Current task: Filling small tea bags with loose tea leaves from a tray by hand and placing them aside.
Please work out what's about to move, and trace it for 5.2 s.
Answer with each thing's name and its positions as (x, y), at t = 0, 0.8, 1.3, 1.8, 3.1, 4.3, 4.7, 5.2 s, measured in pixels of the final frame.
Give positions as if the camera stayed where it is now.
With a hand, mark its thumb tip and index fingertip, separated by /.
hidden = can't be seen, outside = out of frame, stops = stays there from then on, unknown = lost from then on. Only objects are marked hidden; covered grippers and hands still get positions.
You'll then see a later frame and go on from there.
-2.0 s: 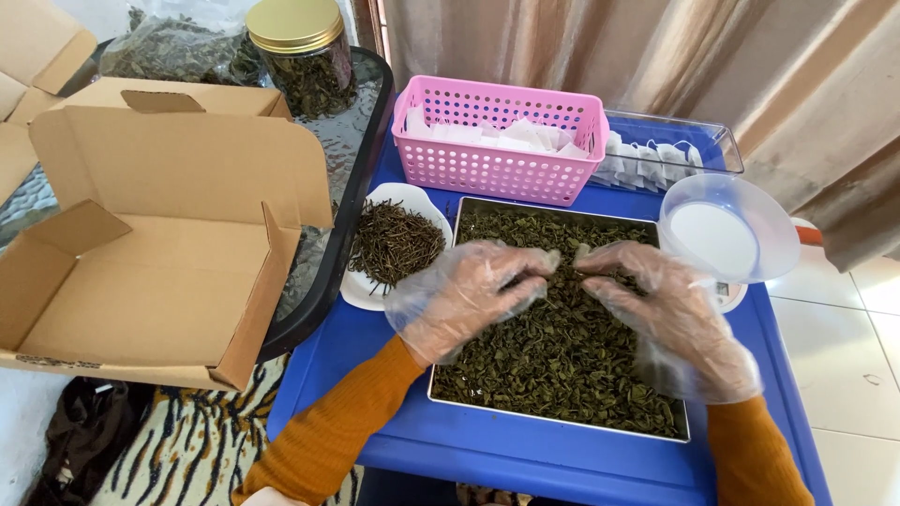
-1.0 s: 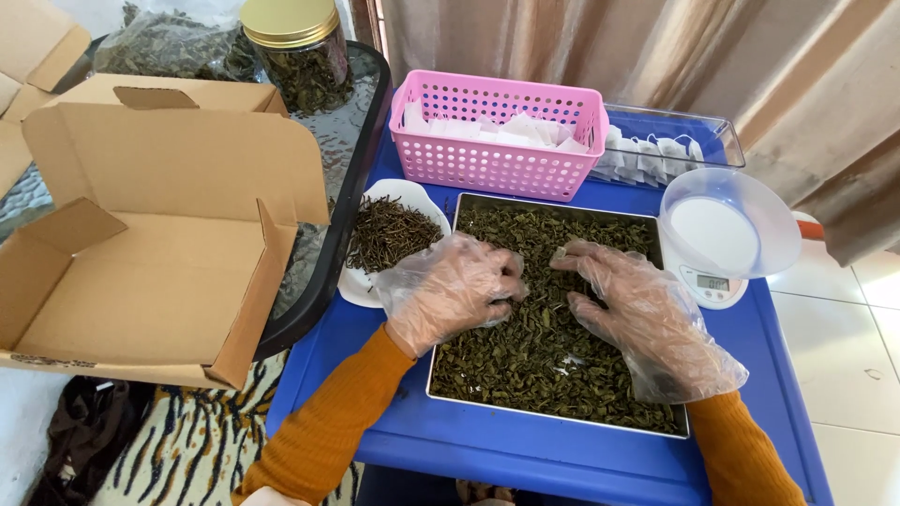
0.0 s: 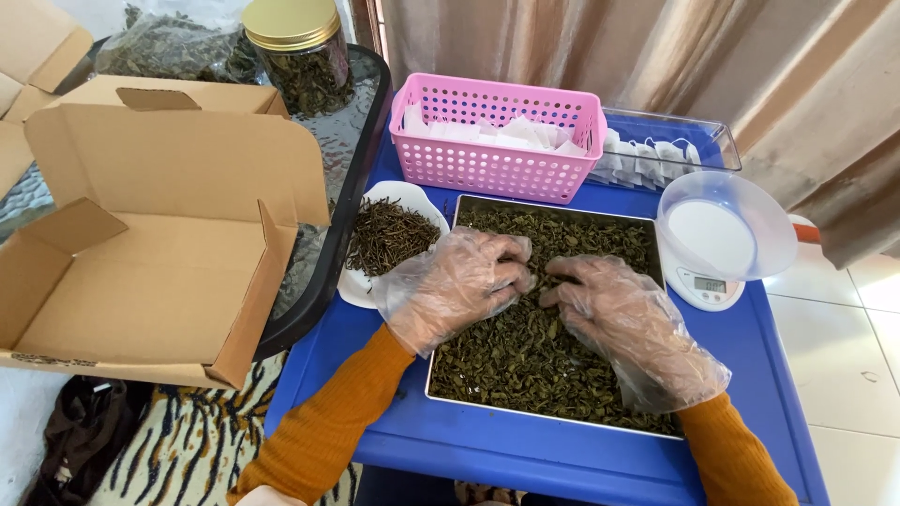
thin brown tea stem: hidden hidden hidden hidden hidden (539, 297) (498, 259) hidden
left hand: (522, 294)/(514, 289) (527, 306)/(517, 304) (526, 310)/(514, 308) (537, 296)/(524, 299) (514, 312)/(510, 305) (533, 297)/(529, 296) (500, 259)/(493, 262) (433, 240)/(423, 243)
right hand: (554, 297)/(543, 283) (569, 297)/(551, 280) (569, 308)/(543, 271) (573, 287)/(555, 261) (573, 293)/(561, 276) (538, 308)/(552, 289) (564, 288)/(558, 266) (531, 311)/(521, 301)

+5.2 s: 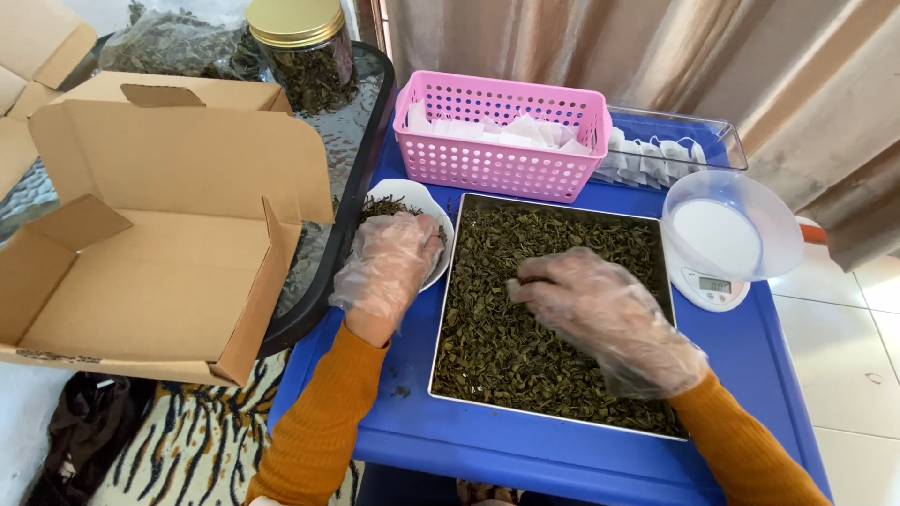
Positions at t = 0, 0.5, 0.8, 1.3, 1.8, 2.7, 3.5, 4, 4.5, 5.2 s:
thin brown tea stem: hidden hidden (532, 282) (522, 257) hidden hidden hidden hidden hidden hidden
left hand: (437, 240)/(428, 242) (444, 232)/(440, 229) (509, 269)/(518, 253) (511, 263)/(519, 253) (448, 233)/(446, 236) (542, 288)/(539, 273) (438, 238)/(433, 241) (501, 252)/(489, 251) (535, 274)/(523, 259) (533, 286)/(522, 284)
right hand: (536, 312)/(526, 302) (508, 316)/(511, 299) (536, 289)/(534, 281) (557, 273)/(549, 264) (525, 296)/(535, 272) (546, 294)/(550, 282) (531, 300)/(543, 275) (543, 301)/(544, 286) (545, 307)/(548, 291) (547, 286)/(553, 285)

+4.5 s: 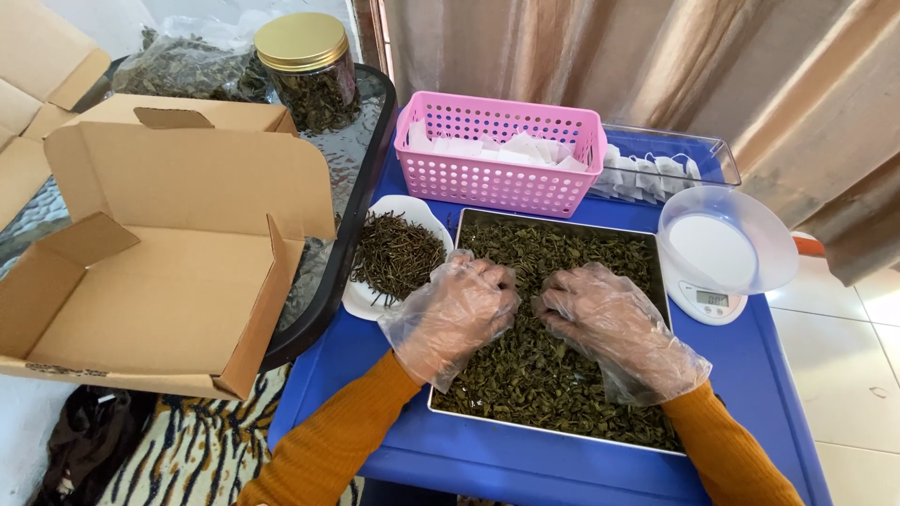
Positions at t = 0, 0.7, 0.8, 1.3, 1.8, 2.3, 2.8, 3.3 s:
left hand: (533, 288)/(522, 273) (531, 300)/(520, 298) (530, 306)/(520, 307) (538, 321)/(530, 306) (529, 297)/(525, 297) (445, 263)/(442, 258) (516, 298)/(528, 266) (553, 280)/(554, 272)
right hand: (544, 320)/(547, 305) (545, 300)/(551, 299) (547, 309)/(549, 303) (552, 316)/(555, 303) (558, 294)/(558, 290) (575, 314)/(565, 277) (578, 337)/(579, 273) (574, 337)/(572, 280)

